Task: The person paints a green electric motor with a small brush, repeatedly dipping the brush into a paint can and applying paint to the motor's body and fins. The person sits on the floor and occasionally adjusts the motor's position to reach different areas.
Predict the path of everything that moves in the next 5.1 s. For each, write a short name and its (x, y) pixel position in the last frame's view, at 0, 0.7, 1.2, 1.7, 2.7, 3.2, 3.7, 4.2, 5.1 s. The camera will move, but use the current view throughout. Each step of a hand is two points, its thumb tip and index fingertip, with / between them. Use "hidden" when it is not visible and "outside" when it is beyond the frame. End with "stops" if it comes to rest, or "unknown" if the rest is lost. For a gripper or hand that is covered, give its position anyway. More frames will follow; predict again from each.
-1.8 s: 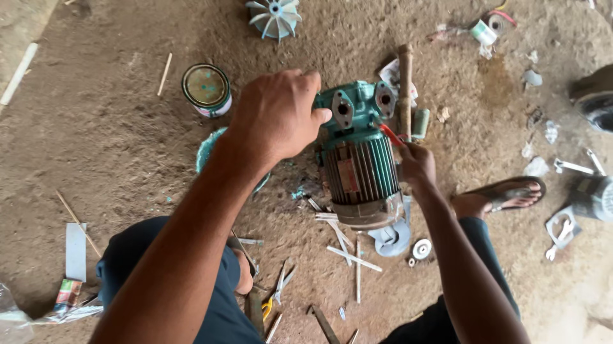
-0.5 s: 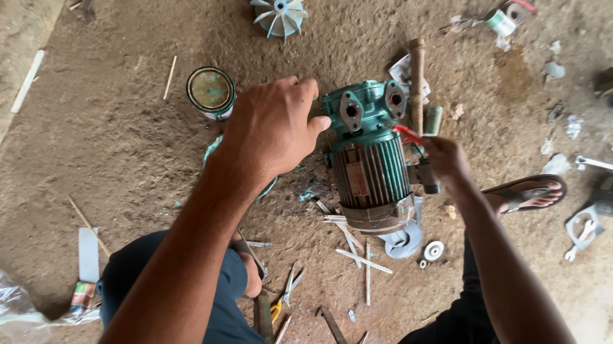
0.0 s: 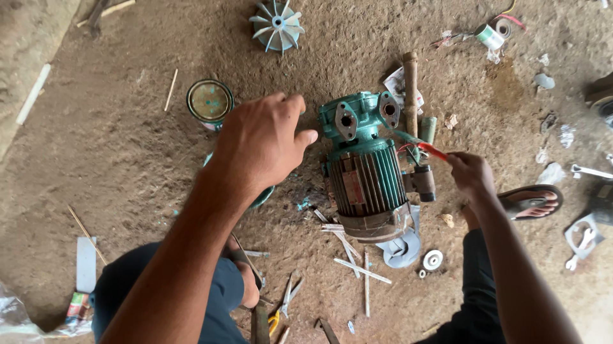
small red-handled paintbrush: (427, 148) (404, 130) (406, 154) (416, 145) (432, 133) (418, 138) (400, 142) (436, 162) (309, 176)
left hand: (316, 137)/(293, 115) (322, 133)/(304, 109) (332, 130)/(313, 108) (345, 126)/(318, 114) (349, 119)/(327, 115) (354, 114)/(342, 106) (352, 109)/(344, 103) (359, 110)/(336, 102) (316, 98)/(290, 73)
right hand: (450, 155)/(448, 157) (423, 127)/(422, 146) (427, 174)/(419, 170) (437, 156)/(425, 148) (451, 136)/(445, 138) (434, 150)/(433, 151) (411, 155)/(406, 154) (456, 179)/(449, 174) (336, 198)/(327, 181)

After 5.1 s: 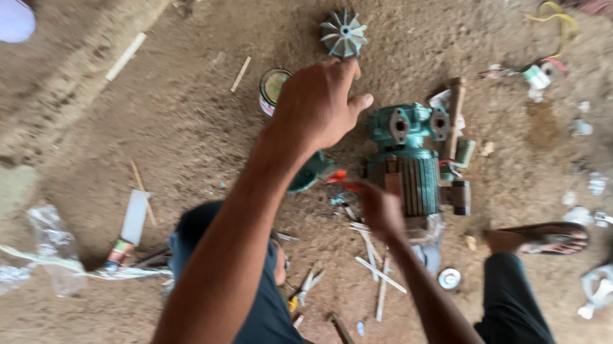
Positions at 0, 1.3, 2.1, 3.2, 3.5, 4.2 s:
small red-handled paintbrush: (338, 177) (314, 181) (325, 187) (349, 210) (398, 201) (434, 226)
left hand: (372, 100)/(352, 75) (348, 62)/(332, 45) (371, 70)/(355, 52) (372, 79)/(356, 63) (371, 78)/(354, 60) (399, 90)/(382, 69)
right hand: (360, 202)/(354, 185) (319, 198)/(320, 195) (329, 192)/(331, 198) (370, 225)/(365, 218) (416, 230)/(412, 224) (453, 238)/(450, 231)

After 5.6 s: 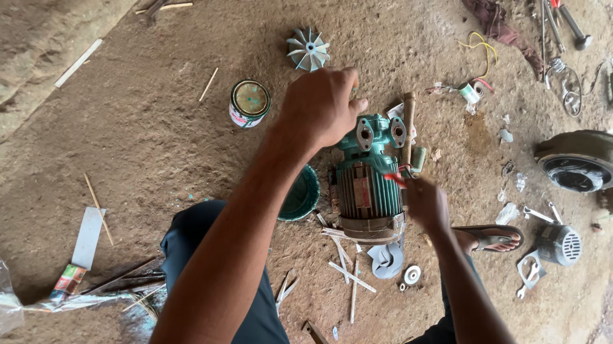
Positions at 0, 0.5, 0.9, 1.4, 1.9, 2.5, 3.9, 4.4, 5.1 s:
small red-handled paintbrush: (393, 177) (409, 217) (386, 198) (383, 166) (383, 171) (382, 214) (382, 201) (384, 189) (391, 219)
right hand: (411, 180)/(407, 182) (429, 214)/(425, 218) (400, 185)/(399, 199) (403, 152)/(396, 158) (398, 183)/(387, 176) (388, 233)/(383, 217) (395, 217)/(385, 206) (398, 203)/(386, 188) (412, 238)/(391, 213)

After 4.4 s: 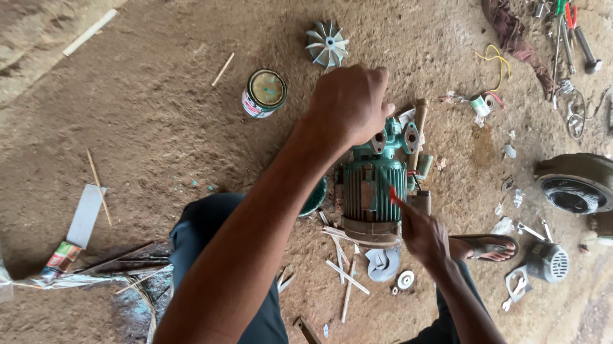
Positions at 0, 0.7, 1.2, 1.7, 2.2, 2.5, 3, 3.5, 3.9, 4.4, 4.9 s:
small red-handled paintbrush: (392, 194) (394, 224) (389, 208) (385, 172) (394, 220) (384, 182) (393, 238) (411, 198) (399, 238) (400, 184) (397, 230)
left hand: (389, 107)/(365, 97) (384, 109)/(362, 99) (387, 114)/(364, 104) (391, 112)/(370, 102) (390, 112)/(369, 98) (392, 113)/(370, 100) (392, 117)/(368, 99) (390, 120)/(366, 111) (390, 125)/(368, 112) (387, 122)/(364, 110) (385, 123)/(361, 112)
right hand: (404, 209)/(394, 193) (413, 244)/(395, 218) (400, 230)/(386, 206) (400, 181)/(387, 172) (405, 228)/(394, 219) (393, 196)/(384, 179) (408, 253)/(399, 243) (431, 213)/(422, 206) (418, 251)/(409, 244) (420, 185)/(410, 183) (411, 253)/(404, 237)

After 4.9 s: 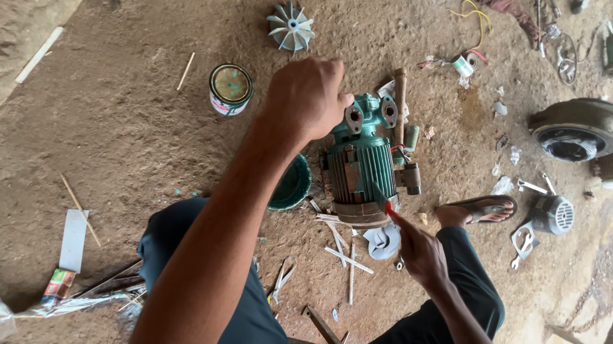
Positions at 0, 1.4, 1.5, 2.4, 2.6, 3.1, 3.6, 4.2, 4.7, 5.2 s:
small red-handled paintbrush: (388, 206) (402, 193) (401, 180) (388, 205) (406, 208) (399, 198) (406, 183) (422, 195) (411, 219) (375, 228)
left hand: (350, 100)/(324, 92) (331, 112)/(315, 92) (327, 116)/(312, 97) (320, 121)/(312, 102) (331, 123)/(321, 104) (325, 119)/(312, 102) (349, 118)/(334, 101) (345, 112)/(332, 92) (348, 114)/(334, 93) (353, 118)/(339, 101)
right hand: (404, 227)/(396, 212) (426, 193)/(417, 190) (415, 171)/(403, 172) (401, 235)/(388, 210) (419, 219)/(399, 210) (413, 208)/(399, 199) (423, 182)/(411, 184) (449, 214)/(441, 209) (423, 242)/(417, 234) (392, 255)/(385, 250)

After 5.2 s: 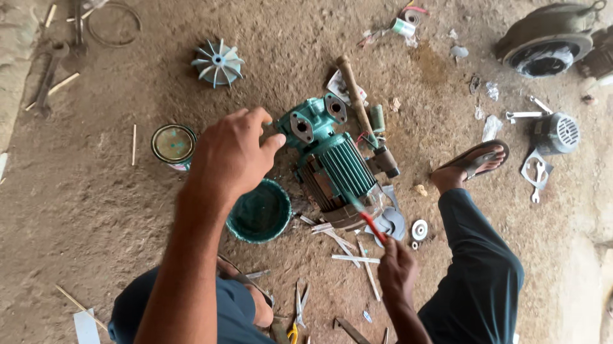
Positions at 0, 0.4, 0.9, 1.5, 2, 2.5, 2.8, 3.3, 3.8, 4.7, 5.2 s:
small red-handled paintbrush: (368, 219) (381, 198) (364, 208) (367, 204) (403, 173) (376, 176) (368, 152) (388, 187) (337, 167) (314, 213) (384, 158)
left hand: (281, 139)/(264, 126) (274, 139)/(257, 124) (268, 138)/(251, 120) (257, 143)/(240, 125) (262, 140)/(246, 125) (261, 143)/(246, 126) (255, 142)/(239, 126) (257, 142)/(241, 125) (254, 140)/(238, 126) (263, 129)/(245, 113) (270, 133)/(252, 118)
right hand: (391, 240)/(384, 236) (388, 207)/(383, 208) (371, 223)/(370, 221) (395, 211)/(381, 203) (425, 175)/(414, 169) (397, 184)/(383, 179) (387, 154)/(374, 152) (408, 194)/(393, 191) (377, 176)/(351, 169) (344, 225)/(335, 220) (405, 172)/(401, 163)

